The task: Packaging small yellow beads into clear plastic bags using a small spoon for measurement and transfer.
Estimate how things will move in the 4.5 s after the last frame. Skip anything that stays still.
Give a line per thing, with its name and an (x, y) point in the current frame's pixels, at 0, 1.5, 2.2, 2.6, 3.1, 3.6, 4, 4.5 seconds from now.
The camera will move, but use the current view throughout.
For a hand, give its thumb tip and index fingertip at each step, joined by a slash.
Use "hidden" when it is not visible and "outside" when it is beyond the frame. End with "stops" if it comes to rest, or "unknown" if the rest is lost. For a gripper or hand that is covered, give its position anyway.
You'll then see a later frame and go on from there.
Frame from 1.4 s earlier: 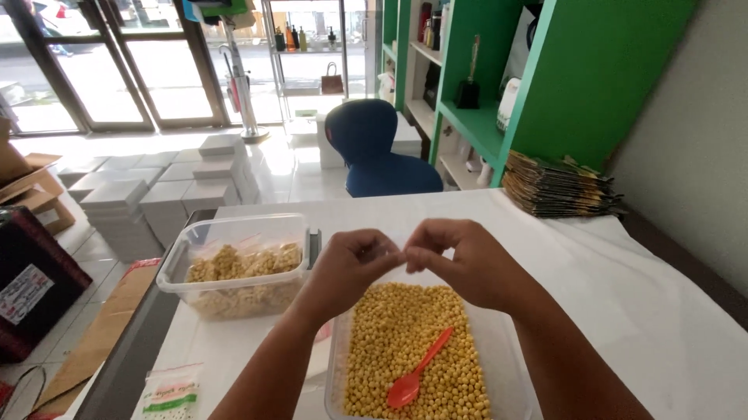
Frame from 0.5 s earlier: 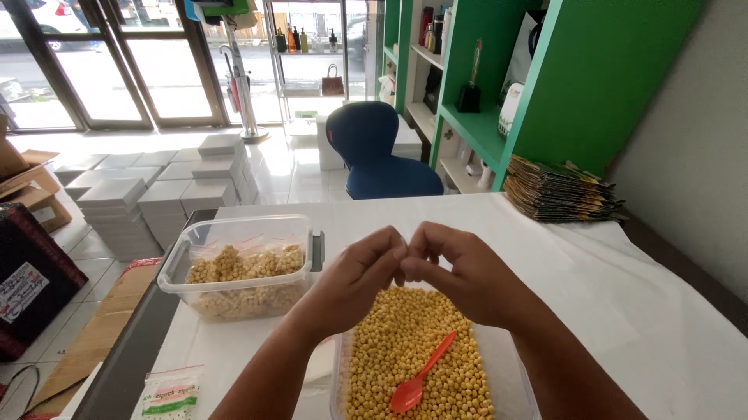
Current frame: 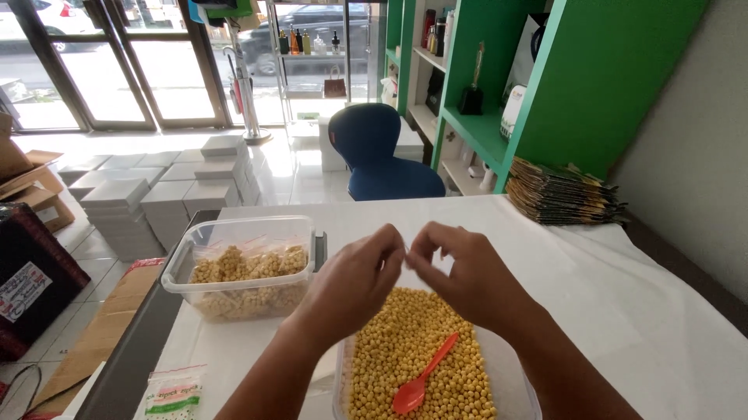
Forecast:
small red plastic spoon: (423, 377) (423, 377) (423, 377) (434, 391) (420, 389) (456, 318) (486, 254) (475, 258)
small clear zip bag: (406, 258) (425, 271) (403, 243) (415, 257) (417, 260) (418, 267) (414, 274) (413, 276)
left hand: (401, 252)/(402, 270) (428, 285)/(435, 264) (414, 250)/(405, 226) (423, 262)/(420, 247) (428, 270)/(421, 245) (423, 280)/(423, 256) (429, 288)/(430, 259) (430, 290)/(428, 260)
right hand: (403, 257)/(414, 267) (417, 265)/(432, 271) (434, 269)/(428, 274) (454, 373)/(462, 374) (428, 380)/(437, 387) (467, 310)/(475, 316) (503, 251)/(509, 265) (488, 255)/(488, 261)

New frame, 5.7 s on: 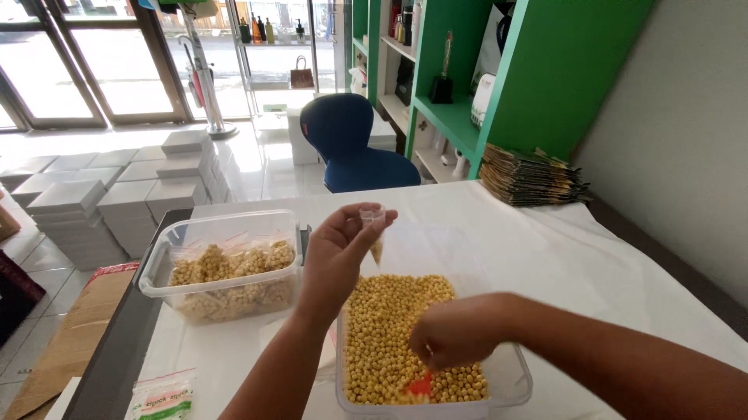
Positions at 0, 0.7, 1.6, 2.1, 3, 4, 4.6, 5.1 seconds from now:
small red plastic spoon: (427, 378) (479, 251) (455, 236) (454, 232) (437, 385) (462, 238) (453, 240) (452, 245)
small clear zip bag: (375, 236) (398, 264) (400, 264) (399, 264) (375, 241) (394, 266) stops
left hand: (383, 218)/(382, 209) (413, 274)/(411, 246) (416, 277)/(413, 247) (419, 268)/(414, 246) (380, 223)/(384, 213) (412, 278)/(411, 248) (412, 279)/(410, 246) (409, 272)/(406, 246)
right hand: (436, 366)/(442, 370) (485, 244)/(494, 258) (466, 229)/(466, 234) (459, 226)/(458, 227) (447, 363)/(453, 375) (475, 234)/(485, 247) (471, 236)/(473, 251) (468, 243)/(472, 255)

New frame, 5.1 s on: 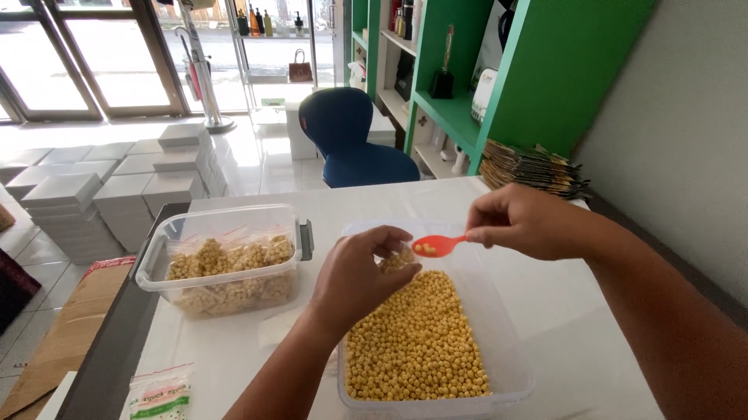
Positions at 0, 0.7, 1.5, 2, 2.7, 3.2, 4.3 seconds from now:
small red plastic spoon: (458, 239) (437, 358) stops
small clear zip bag: (397, 259) (402, 264) (410, 253) (407, 257) (375, 244) hidden hidden
left hand: (414, 267)/(411, 240) (422, 265)/(407, 229) (402, 234)/(401, 235) (400, 236)/(398, 237) (369, 219)/(372, 220) (248, 254)/(244, 243) (299, 380)/(289, 375)
right hand: (473, 238)/(477, 250) (413, 252)/(417, 260) (419, 235)/(418, 241) (412, 239)/(417, 242) (393, 253)/(400, 242) (385, 278)/(409, 290) (386, 292)/(404, 297)

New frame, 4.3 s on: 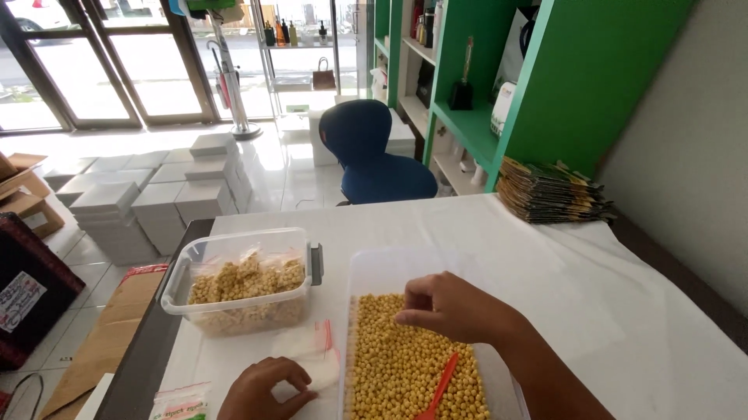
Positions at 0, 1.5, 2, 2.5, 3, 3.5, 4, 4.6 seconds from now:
small clear zip bag: (317, 371) (411, 282) (408, 291) (406, 289) (405, 285) (411, 290) stops
left hand: (314, 395)/(305, 391) (418, 293)/(394, 301) (409, 294)/(399, 312) (400, 289)/(393, 302) (422, 296)/(398, 307) (403, 291)/(396, 302) (417, 305)/(417, 246) (427, 311)/(422, 274)
right hand: (395, 321)/(414, 326) (414, 287)/(424, 295) (398, 302)/(419, 312) (410, 290)/(422, 303) (395, 295)/(412, 302) (416, 290)/(427, 298) (418, 285)/(418, 295) (415, 287)/(432, 300)

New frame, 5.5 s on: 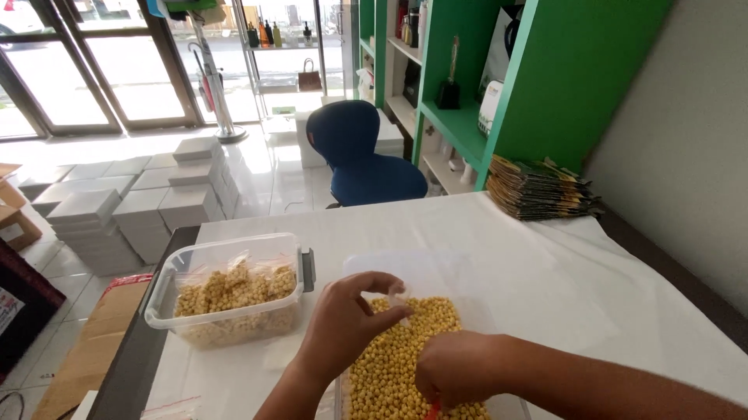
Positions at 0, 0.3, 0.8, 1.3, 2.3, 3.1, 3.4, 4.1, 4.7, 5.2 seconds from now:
small red plastic spoon: (435, 408) (419, 379) (426, 403) (459, 305) (446, 283) (429, 337) (421, 411) (462, 300) (442, 281) (430, 282)
small clear zip bag: (399, 303) (398, 302) (396, 297) (396, 310) (394, 308) (376, 281) (381, 291) (391, 308) stops
left hand: (414, 309)/(403, 290) (415, 310)/(403, 286) (412, 301)/(400, 287) (418, 326)/(407, 296) (419, 325)/(408, 294) (384, 277)/(381, 259) (388, 278)/(385, 264) (415, 322)/(404, 294) stops
right hand: (448, 403)/(445, 407) (434, 368)/(438, 384) (437, 389)/(440, 398) (469, 300)/(472, 311) (452, 275)/(463, 285) (439, 318)/(440, 330) (433, 391)/(434, 399) (469, 296)/(482, 304) (447, 273)/(461, 282) (449, 264)/(449, 280)

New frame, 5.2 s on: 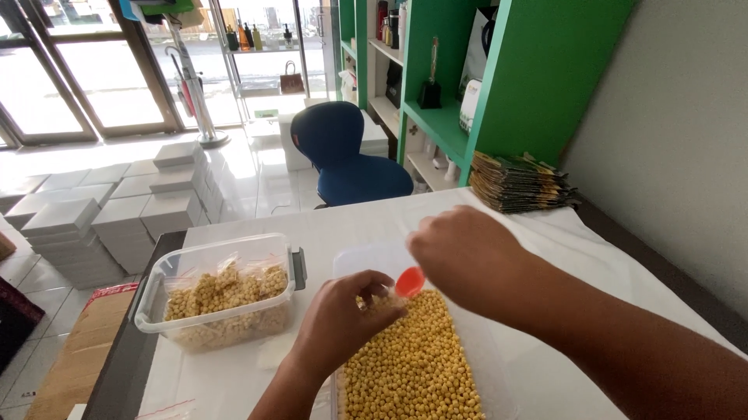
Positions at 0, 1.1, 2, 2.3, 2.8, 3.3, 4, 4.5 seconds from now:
small red plastic spoon: (420, 271) (434, 330) (444, 275) (444, 272) (445, 308) (426, 382) stops
small clear zip bag: (380, 301) (379, 290) (383, 303) (384, 303) (382, 304) (385, 320) (389, 303) (390, 305)
left hand: (406, 313)/(394, 289) (402, 296)/(393, 278) (400, 315)/(396, 287) (409, 316)/(396, 286) (406, 306)/(389, 289) (400, 312)/(376, 312) (384, 284)/(381, 286) (390, 288)/(386, 292)
right hand: (437, 255)/(438, 270) (441, 329)/(452, 328) (450, 272)/(464, 278) (449, 268)/(462, 277) (454, 305)/(465, 307) (396, 320)/(394, 304) (403, 285)/(410, 290) (388, 290)/(399, 294)

